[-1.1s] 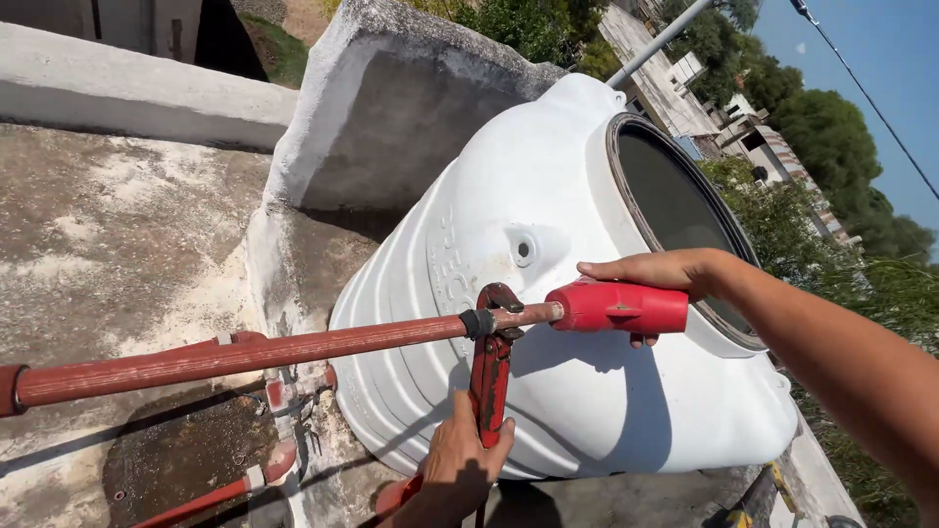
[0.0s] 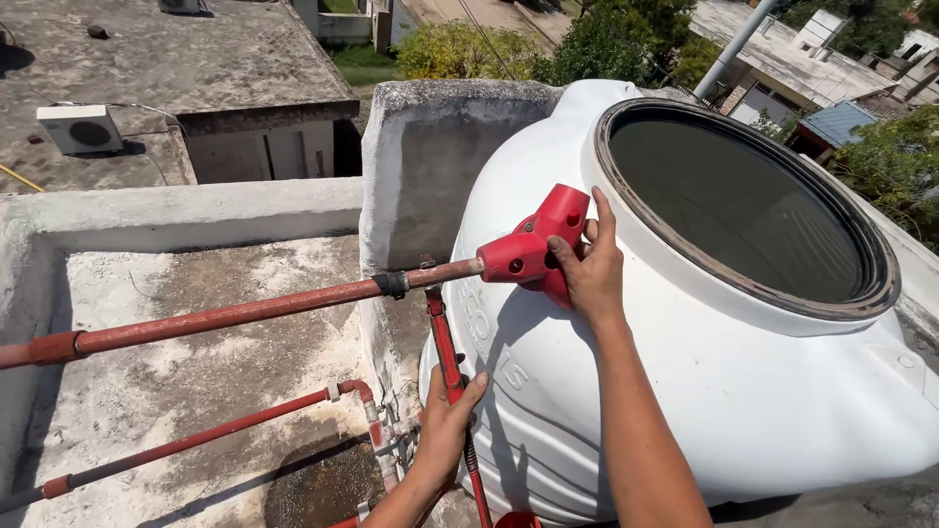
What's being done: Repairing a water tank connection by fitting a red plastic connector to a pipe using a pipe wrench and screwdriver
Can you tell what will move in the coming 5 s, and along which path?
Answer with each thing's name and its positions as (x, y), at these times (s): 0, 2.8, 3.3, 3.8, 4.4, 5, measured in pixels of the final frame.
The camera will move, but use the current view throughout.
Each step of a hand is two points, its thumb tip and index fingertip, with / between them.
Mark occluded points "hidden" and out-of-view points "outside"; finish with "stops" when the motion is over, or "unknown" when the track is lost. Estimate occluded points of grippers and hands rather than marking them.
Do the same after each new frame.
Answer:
red three-armed plastic pipe threader: (546, 249) hidden hidden (523, 262) (528, 256) (537, 286)
red pipe wrench: (450, 370) (365, 422) (392, 369) (413, 382) (398, 404) (398, 404)
long red pipe: (242, 312) (242, 312) (242, 312) (242, 312) (277, 307) (273, 338)
left hand: (481, 377)/(433, 364) (381, 427)/(364, 423) (391, 402)/(381, 389) (423, 424)/(419, 411) (405, 289)/(410, 282) (413, 308)/(403, 317)

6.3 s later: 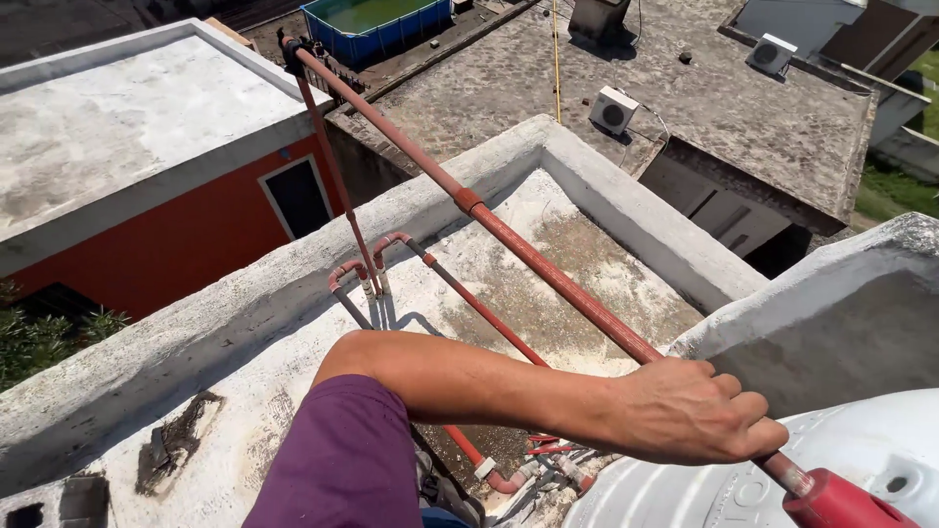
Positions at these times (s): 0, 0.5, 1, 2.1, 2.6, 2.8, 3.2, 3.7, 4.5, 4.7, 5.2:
long red pipe: (528, 257) (561, 282) (593, 297) (589, 296) (570, 286) (583, 278) (575, 305) (574, 285) (581, 308) (582, 293) (594, 313)
left hand: (757, 425)/(744, 427) (766, 429)/(743, 427) (758, 430)/(750, 421) (788, 440)/(761, 432) (738, 448)/(719, 441) (785, 438)/(752, 428) (757, 455)/(750, 455) (737, 462)/(722, 451) (770, 466)/(746, 455) (754, 469)/(735, 456) (782, 470)/(769, 465)

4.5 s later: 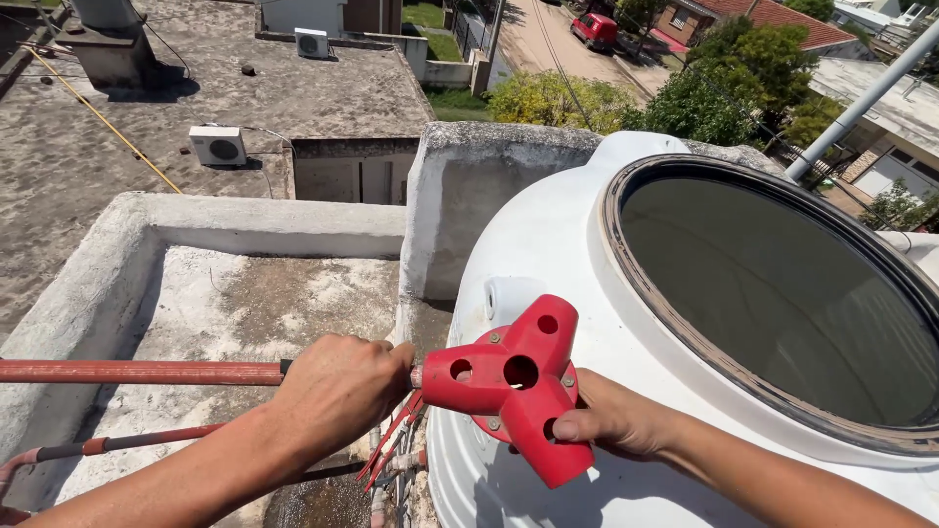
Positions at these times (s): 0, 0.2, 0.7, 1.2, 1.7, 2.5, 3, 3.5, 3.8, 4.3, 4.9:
red three-armed plastic pipe threader: (519, 381) (509, 388) (530, 372) (516, 378) (535, 373) (537, 369) (513, 380) (538, 373) (533, 378) (544, 369) (530, 370)
long red pipe: (208, 373) (196, 360) (225, 365) (202, 366) (221, 367) (222, 357) (206, 351) (228, 365) (214, 360) (223, 356) (219, 374)
left hand: (398, 366)/(385, 372) (391, 378)/(379, 379) (403, 362)/(397, 366) (394, 357)/(384, 362) (408, 357)/(397, 363) (409, 348)/(391, 357) (392, 364)/(379, 372) (410, 362)/(401, 364) (398, 371)/(386, 374) (409, 347)/(395, 356) (399, 354)/(384, 362)
right hand: (557, 428)/(486, 371) (533, 364)/(515, 340) (595, 361)/(506, 394) (540, 342)/(521, 323) (600, 357)/(514, 383) (612, 349)/(551, 386) (547, 359)/(527, 347) (600, 352)/(522, 396) (566, 404)/(522, 360) (620, 353)/(565, 397) (563, 335)/(550, 325)

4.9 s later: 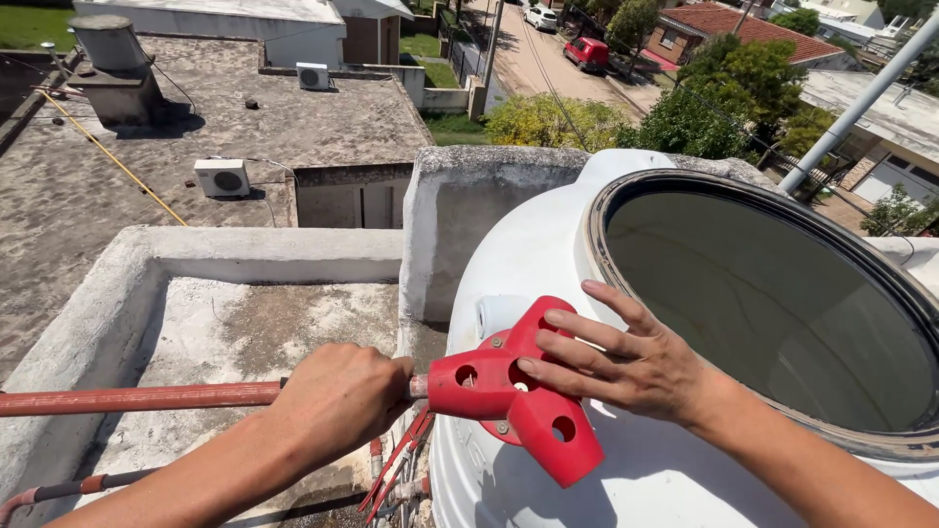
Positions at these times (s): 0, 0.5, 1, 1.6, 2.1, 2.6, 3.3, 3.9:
red three-armed plastic pipe threader: (519, 387) (531, 383) (526, 356) (521, 363) (515, 341) (510, 341) (519, 342) (557, 342)
long red pipe: (213, 396) (229, 392) (229, 376) (230, 380) (211, 361) (217, 366) (223, 369) (224, 372)
left hand: (392, 374)/(378, 382) (403, 379)/(396, 383) (398, 365)/(386, 369) (396, 369)/(383, 374) (389, 352)/(371, 351) (392, 356)/(373, 357) (389, 361)/(377, 366) (399, 356)/(385, 362)
right hand: (552, 352)/(537, 342) (558, 415)/(503, 358) (607, 330)/(594, 278) (613, 336)/(611, 278) (584, 397)/(573, 377) (572, 360)/(551, 367) (593, 322)/(605, 278) (568, 385)/(571, 316)

